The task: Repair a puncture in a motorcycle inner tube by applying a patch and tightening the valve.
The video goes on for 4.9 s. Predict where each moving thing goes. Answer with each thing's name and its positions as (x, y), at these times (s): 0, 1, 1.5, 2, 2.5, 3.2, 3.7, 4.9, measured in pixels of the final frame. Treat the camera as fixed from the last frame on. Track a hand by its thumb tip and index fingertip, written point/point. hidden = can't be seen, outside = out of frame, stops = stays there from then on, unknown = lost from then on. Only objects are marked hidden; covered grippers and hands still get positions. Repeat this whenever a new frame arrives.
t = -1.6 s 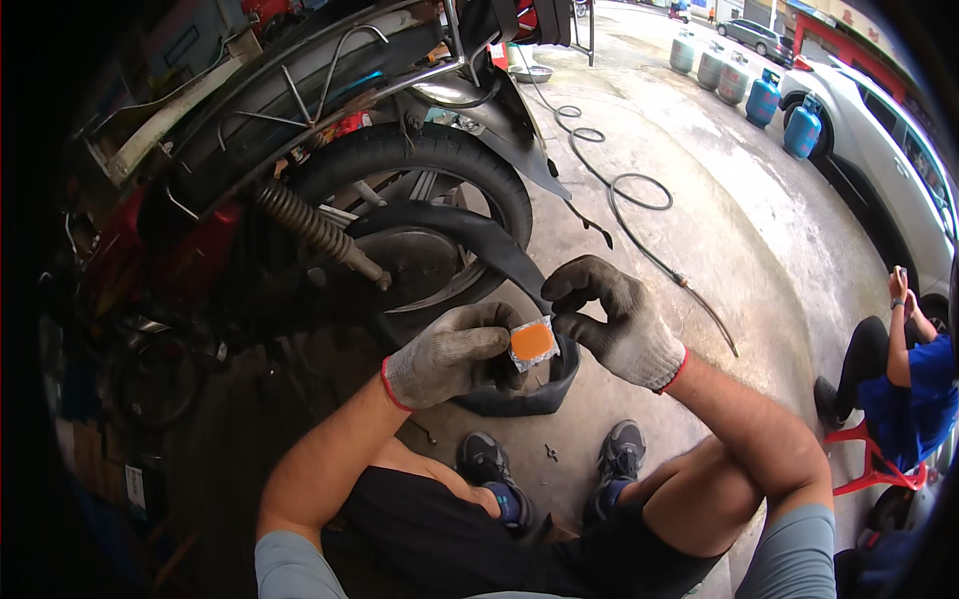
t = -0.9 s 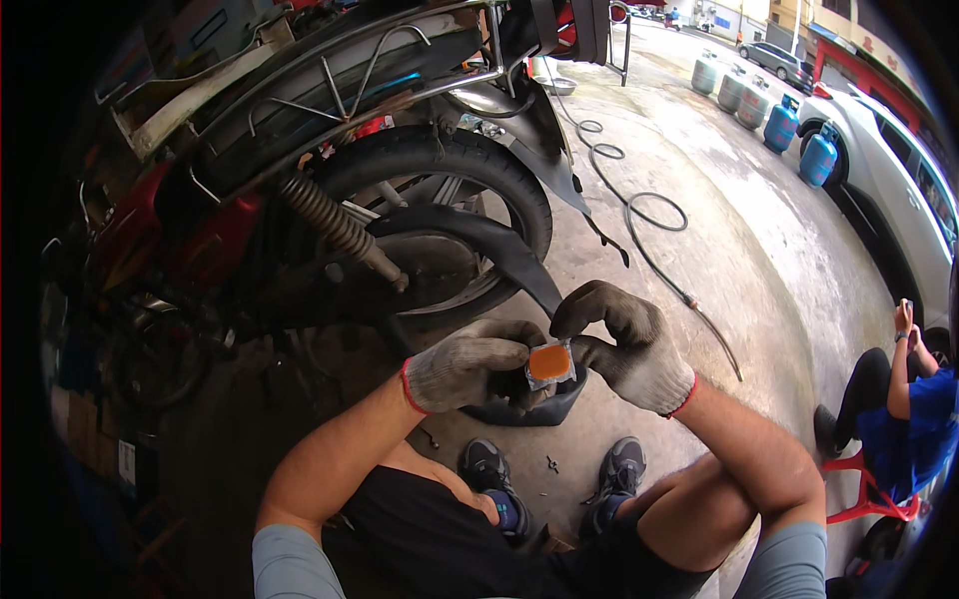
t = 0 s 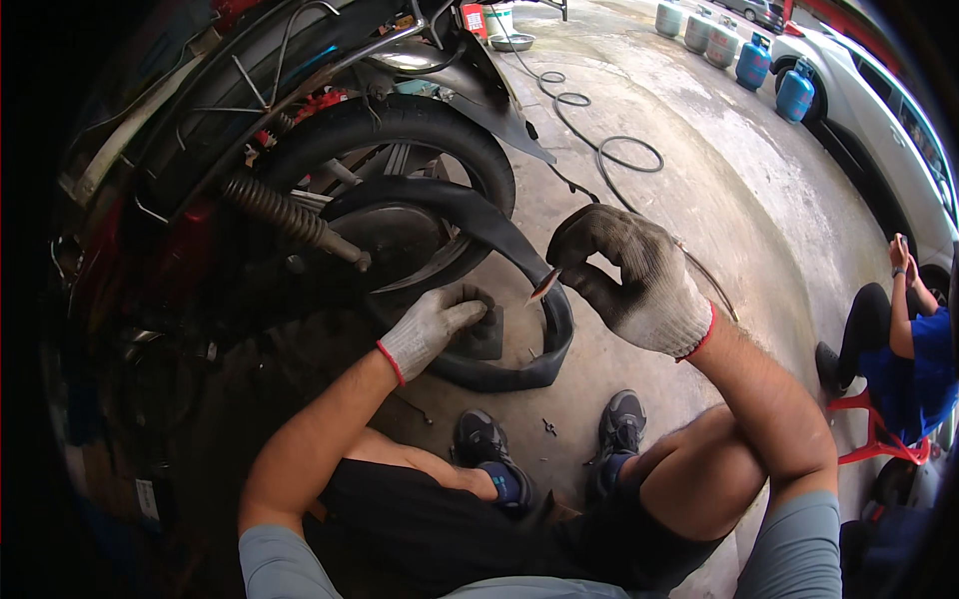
orange and black tire patch: (545, 285) (667, 266) (626, 286) (612, 311) (618, 318) (607, 329) (603, 334) (582, 344)
black rubber inner tube: (506, 240) (558, 266) (541, 279) (530, 286) (540, 293) stops
left hand: (480, 302)/(493, 302) (581, 324)/(572, 314) (574, 354)/(577, 336) (570, 383)/(575, 345) (573, 382)/(580, 350) (575, 381)/(584, 349) stops
right hand: (571, 273)/(568, 258) (690, 260)/(689, 251) (638, 272)/(647, 269) (619, 297)/(629, 291) (622, 303)/(635, 297) (614, 316)/(620, 304) (610, 318)/(622, 308) (593, 335)/(591, 316)

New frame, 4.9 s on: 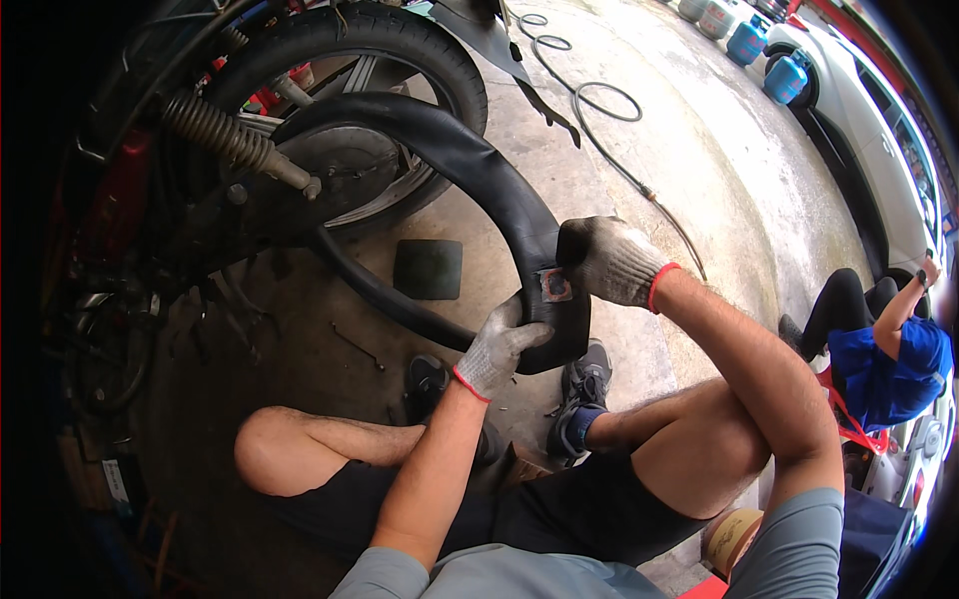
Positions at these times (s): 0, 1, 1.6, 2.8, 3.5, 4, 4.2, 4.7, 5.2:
orange and black tire patch: (556, 285) (557, 286) (556, 288) (551, 287) (547, 284) (530, 303) (531, 303) (423, 306) (441, 335)
black rubber inner tube: (518, 217) (520, 216) (518, 217) (516, 217) (513, 219) (495, 213) (492, 203) (433, 205) (436, 213)
left hand: (546, 332)/(558, 298) (546, 332)/(561, 298) (545, 332)/(560, 298) (544, 332)/(558, 297) (545, 330)/(559, 294) (534, 292)/(532, 296) (535, 294)/(527, 299) (438, 304)/(418, 309) (441, 340)/(435, 340)
right hand: (570, 275)/(567, 254) (569, 270)/(570, 255) (561, 283)/(568, 260) (567, 260)/(587, 246) (539, 289)/(561, 271) (554, 311)/(564, 298) (557, 311)/(563, 297) (512, 222)/(520, 198) (354, 132)/(372, 96)

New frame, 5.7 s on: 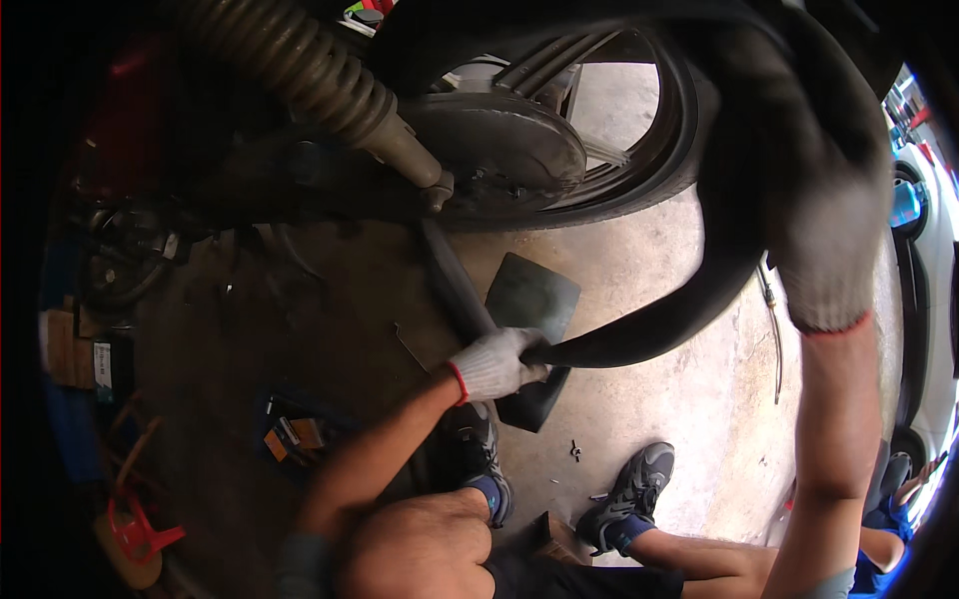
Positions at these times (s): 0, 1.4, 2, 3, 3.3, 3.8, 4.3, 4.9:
black rubber inner tube: (700, 299) (548, 271) (542, 277) (520, 280) (539, 280) stops
L-shaped steel socket wrench: hidden hidden hidden hidden (305, 443) (483, 370) (560, 352) (552, 349)
left hand: (545, 370)/(545, 354) (514, 336)/(506, 305) (452, 411)/(436, 386) (280, 409)/(270, 409) (271, 412)/(282, 418) (480, 334)/(477, 328) (527, 316)/(527, 307) (519, 327)/(521, 298)
right hand: (727, 72)/(716, 15) (568, 289)/(584, 274) (559, 339)/(544, 302) (540, 345)/(523, 303) (553, 347)/(545, 302) (531, 364)/(528, 359) (562, 391)/(555, 397) (552, 380)/(548, 385)

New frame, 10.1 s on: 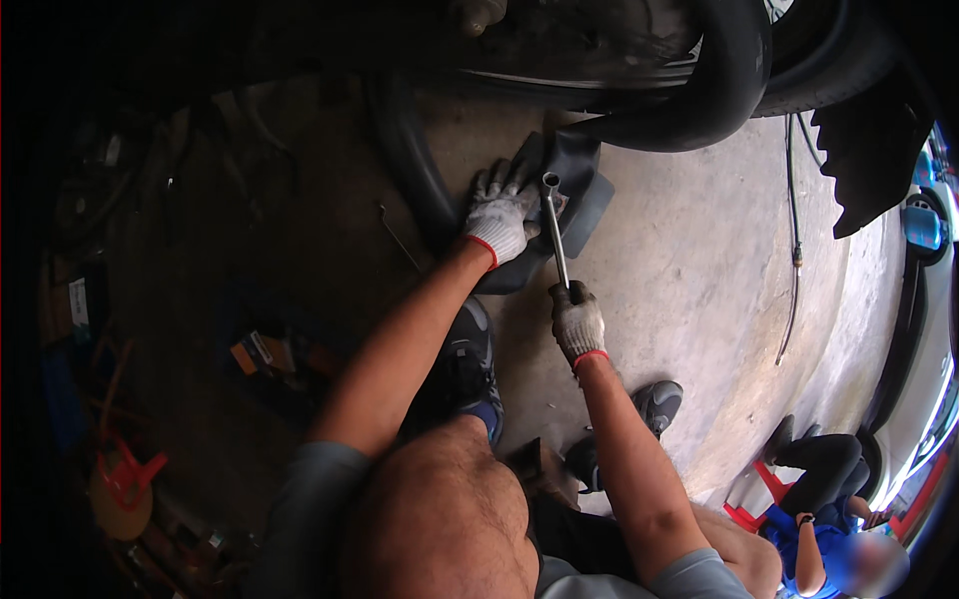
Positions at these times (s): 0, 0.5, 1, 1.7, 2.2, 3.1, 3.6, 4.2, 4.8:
L-shaped steel socket wrench: (557, 252) (579, 249) (601, 245) (608, 252) (567, 254) (572, 253) (590, 225) (574, 244) (573, 248)
right hand: (555, 289)/(558, 294) (583, 282)/(572, 305) (590, 281)/(573, 301) (591, 290)/(575, 302) (569, 287)/(558, 312) (571, 280)/(563, 308) (588, 261)/(571, 288) (577, 273)/(567, 300) (580, 273)/(571, 292)

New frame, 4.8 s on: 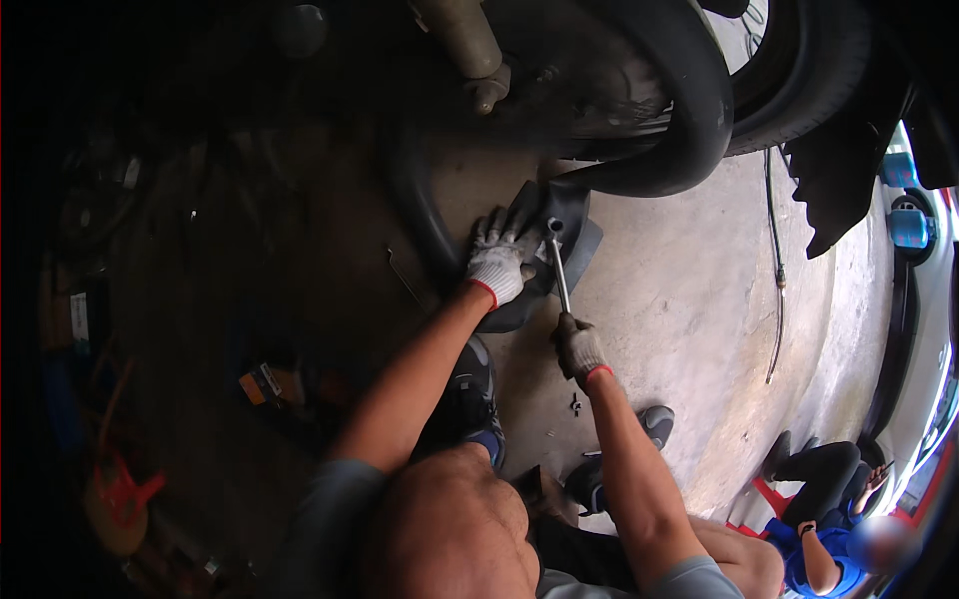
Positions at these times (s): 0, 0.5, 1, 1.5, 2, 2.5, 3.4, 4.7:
L-shaped steel socket wrench: (562, 285) (568, 272) (580, 284) (548, 272) (586, 267) (547, 279) (586, 274) (564, 276)
right hand: (569, 307)/(562, 326) (565, 306)/(551, 328) (573, 311)/(564, 325) (552, 302)/(544, 330) (573, 299)/(557, 316) (553, 309)/(546, 337) (578, 300)/(567, 314) (561, 315)/(552, 334)

